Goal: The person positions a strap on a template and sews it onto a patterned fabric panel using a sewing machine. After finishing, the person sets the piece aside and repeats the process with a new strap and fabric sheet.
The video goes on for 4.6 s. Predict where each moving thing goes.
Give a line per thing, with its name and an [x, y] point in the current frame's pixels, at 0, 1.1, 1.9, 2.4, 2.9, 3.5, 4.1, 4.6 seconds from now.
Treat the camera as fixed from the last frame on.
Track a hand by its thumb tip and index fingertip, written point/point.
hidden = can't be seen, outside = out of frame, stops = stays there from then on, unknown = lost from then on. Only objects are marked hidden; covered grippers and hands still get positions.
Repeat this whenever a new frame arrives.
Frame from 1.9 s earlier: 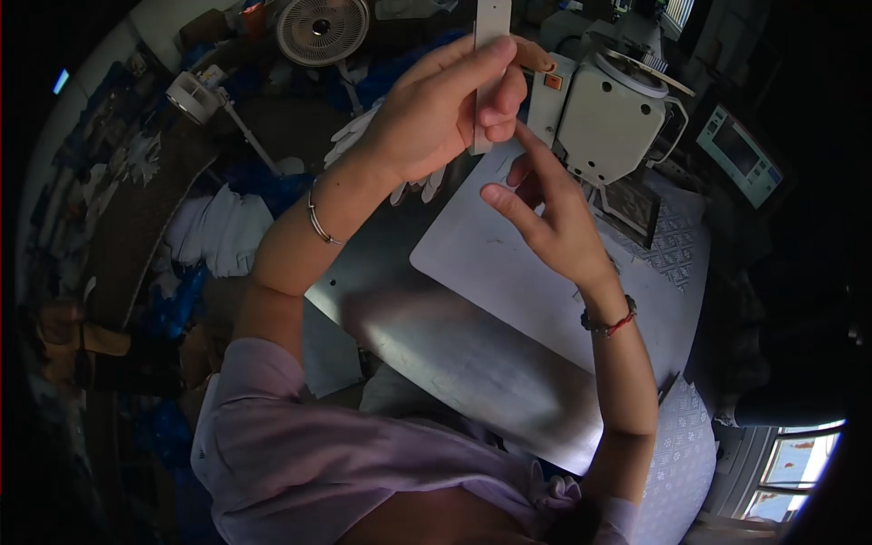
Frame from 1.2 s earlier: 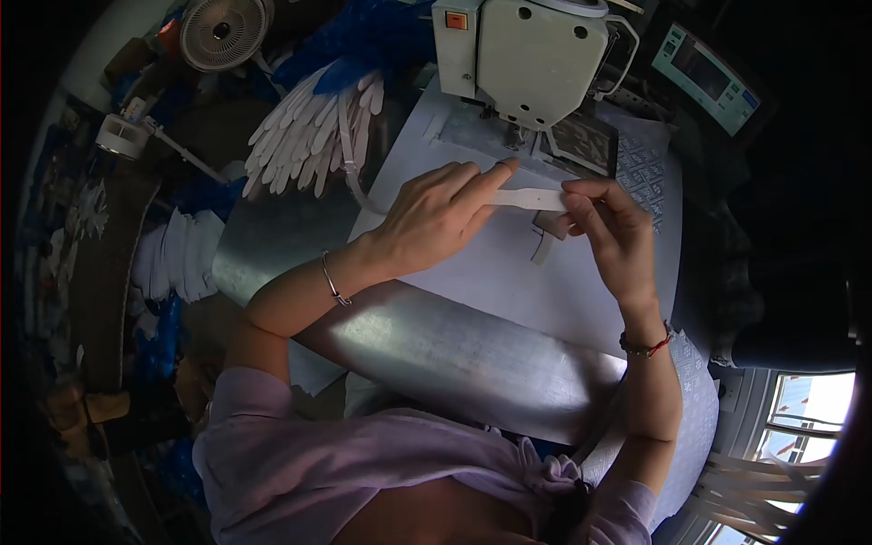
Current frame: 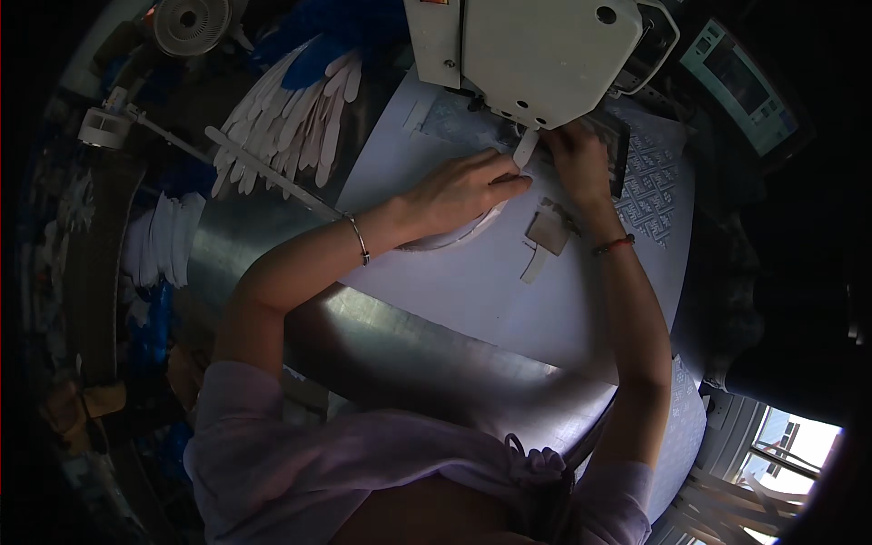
pale pink strap: [402, 245] [417, 227] [420, 234] [430, 237] [425, 247] [414, 247] [401, 254] [409, 263]
left hand: [500, 194]/[528, 187] [512, 172]/[532, 168] [501, 170]/[521, 162] [501, 174]/[521, 165] [492, 190]/[516, 172] [495, 188]/[514, 174] [491, 189]/[512, 177] [489, 195]/[510, 181]
right hand: [547, 132]/[547, 122] [548, 155]/[534, 133] [554, 149]/[536, 126] [561, 179]/[533, 152] [561, 186]/[532, 160] [564, 186]/[530, 159] [567, 193]/[532, 163] [573, 208]/[555, 182]

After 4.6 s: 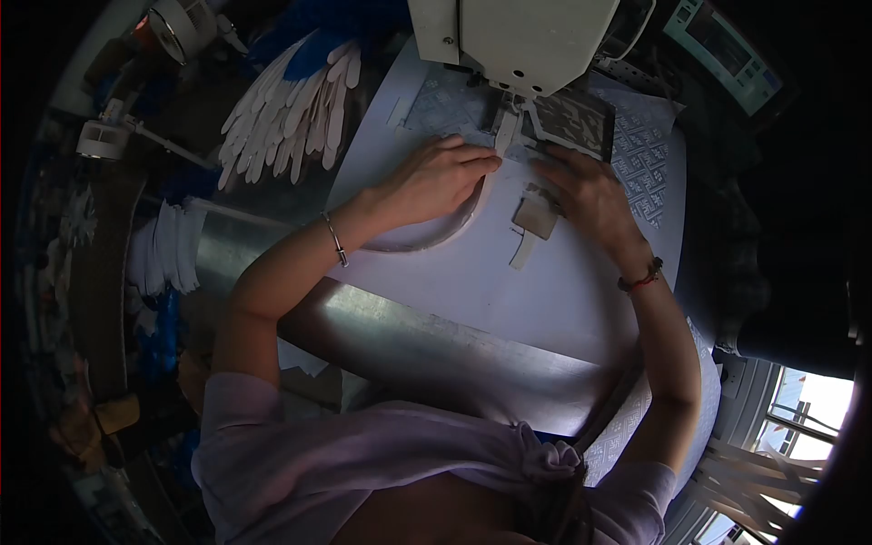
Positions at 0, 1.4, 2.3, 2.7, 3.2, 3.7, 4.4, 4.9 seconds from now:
pale pink strap: [402, 249] [348, 225] stops
patterned fabric panel: [623, 153] [555, 159] [479, 134] [474, 130] [485, 131] [485, 132] [447, 114] [446, 113]
left hand: [476, 180]/[496, 165] [442, 58]/[445, 57] [381, 64]/[378, 50] [372, 64]/[367, 45] [366, 67]/[362, 51] [365, 68]/[360, 51] [378, 68]/[379, 53] [381, 66]/[381, 51]
right hand: [561, 188]/[540, 163] [664, 113]/[673, 111] [600, 72]/[600, 71] [609, 162]/[616, 144] [566, 216]/[583, 187] [568, 214]/[584, 184] [566, 214]/[575, 184] [566, 213]/[574, 183]

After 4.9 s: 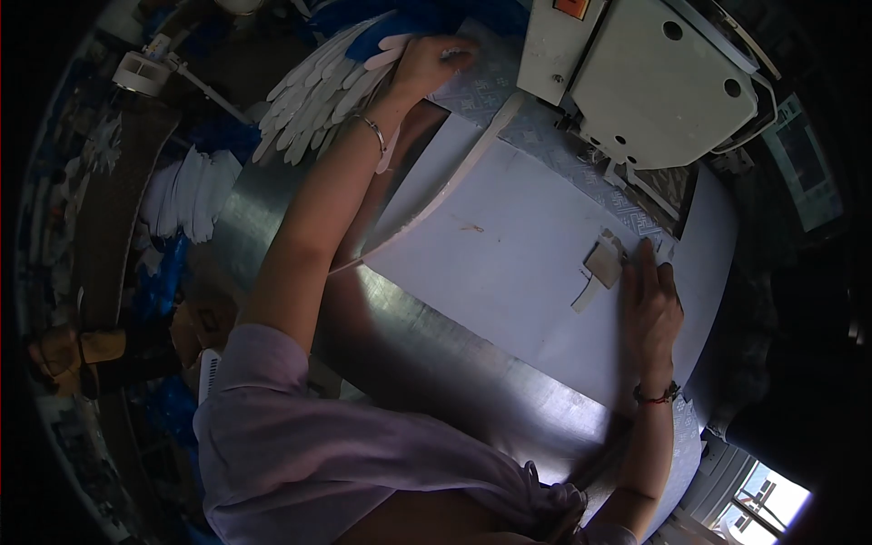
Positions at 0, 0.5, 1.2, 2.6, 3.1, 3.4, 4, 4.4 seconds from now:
pale pink strap: [405, 229] [405, 229] [387, 269] [446, 388] [431, 449] [397, 392] [491, 328] [437, 339]
left hand: [473, 60]/[475, 44] [471, 59]/[473, 44] [389, 260]/[440, 253] [806, 253]/[816, 273] unknown
right hand: [633, 271]/[648, 243] [632, 272]/[647, 244] [618, 281]/[630, 249] [512, 377]/[498, 351] [604, 525]/[542, 465] [571, 393]/[554, 347] [761, 256]/[744, 242] [641, 195]/[641, 189]

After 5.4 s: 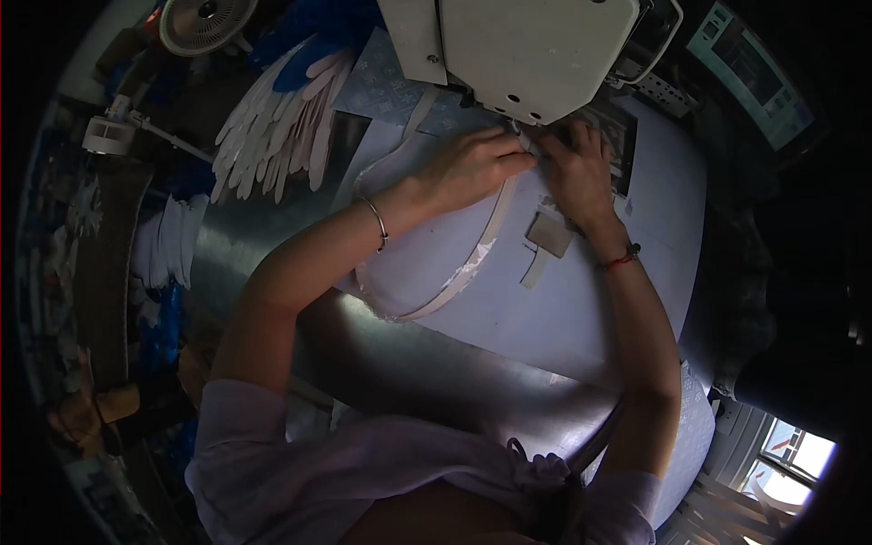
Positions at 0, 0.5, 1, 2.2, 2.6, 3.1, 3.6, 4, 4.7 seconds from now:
pale pink strap: [402, 317] [390, 323] [387, 325] [384, 339] [371, 356] [378, 329] [378, 329] [381, 343] [250, 362]
patterned fabric panel: [456, 116] [456, 116] [456, 116] [456, 116] [456, 116] [457, 111] [461, 116] [472, 118] [233, 149]
left hand: [508, 169]/[530, 162] [501, 195]/[520, 171] [489, 189]/[512, 172] [485, 192]/[508, 182] [461, 220]/[483, 205] [363, 99]/[357, 76] [354, 55]/[348, 55] [399, 83]/[396, 84] [121, 263]/[124, 251]
right hand: [552, 157]/[531, 129] [555, 162]/[533, 136] [559, 183]/[531, 155] [561, 196]/[530, 167] [554, 233]/[529, 200] [529, 250]/[538, 209] [538, 249]/[538, 220] [536, 251]/[531, 227] [666, 419]/[688, 371]

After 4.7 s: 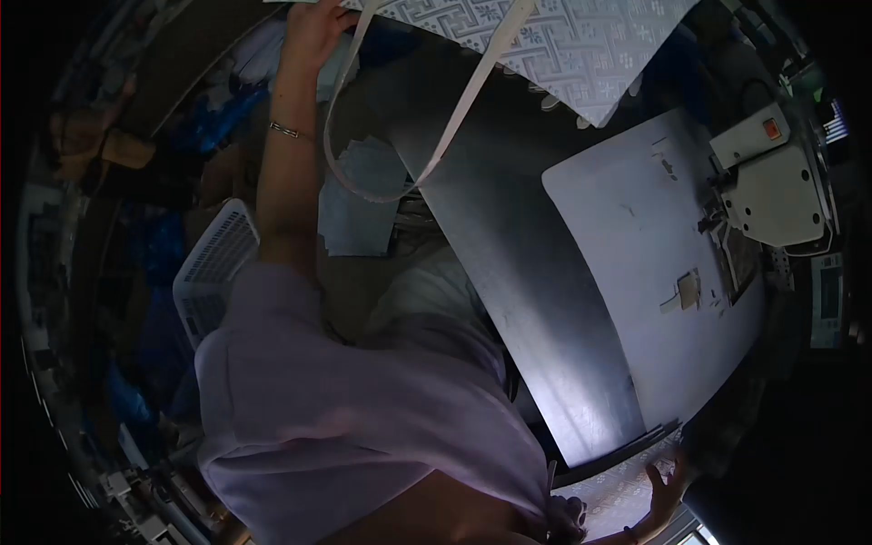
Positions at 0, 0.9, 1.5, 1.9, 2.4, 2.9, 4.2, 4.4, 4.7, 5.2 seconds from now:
patterned fabric panel: [620, 490] [598, 494] [590, 524] outside [649, 411] [674, 383] [692, 277] [697, 276] [700, 277] [723, 309]
left hand: [330, 3]/outside [324, 46]/[302, 37] [630, 482]/[646, 487] [602, 496]/[623, 495] [696, 347]/[704, 326] [736, 265]/[758, 292] [712, 187]/[724, 179] [722, 202]/[733, 194] [723, 202]/[732, 192] [684, 257]/[706, 226]
right hand: [645, 473]/[677, 448] [641, 470]/[686, 446] [656, 541]/[671, 538] [704, 541]/[719, 542] [707, 341]/[722, 331] [735, 422]/[755, 416] [756, 336]/[762, 333] [769, 324]/[772, 329] [770, 322]/[770, 329] [758, 347]/[760, 349]

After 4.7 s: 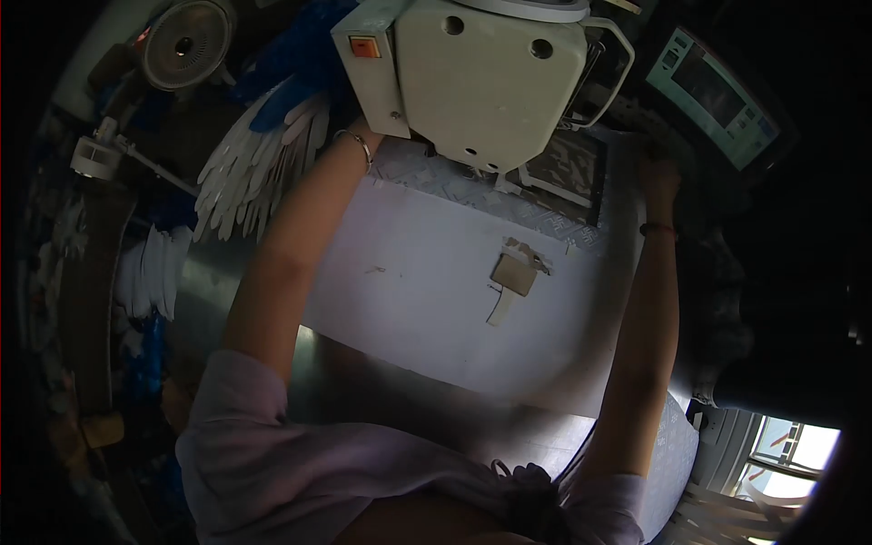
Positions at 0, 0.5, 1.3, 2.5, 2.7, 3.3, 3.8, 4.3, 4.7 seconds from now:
patterned fabric panel: [497, 198] [465, 243] [416, 254] [563, 244] [564, 247] [553, 245] [565, 271] stops
left hand: [435, 125]/[441, 104] [408, 224]/[407, 176] [439, 254]/[425, 195] [412, 250]/[417, 196] [411, 252]/[416, 200] [406, 248]/[412, 202] [310, 167]/[312, 159] [275, 150]/[276, 141] [269, 213]/[289, 190]
right hand: [634, 145]/[646, 148] [643, 179]/[651, 177] [659, 189]/[663, 185] [639, 223]/[661, 203] [638, 225]/[663, 205] [639, 225]/[658, 205] [649, 222]/[659, 202] [647, 237]/[659, 216] [617, 284]/[633, 242]

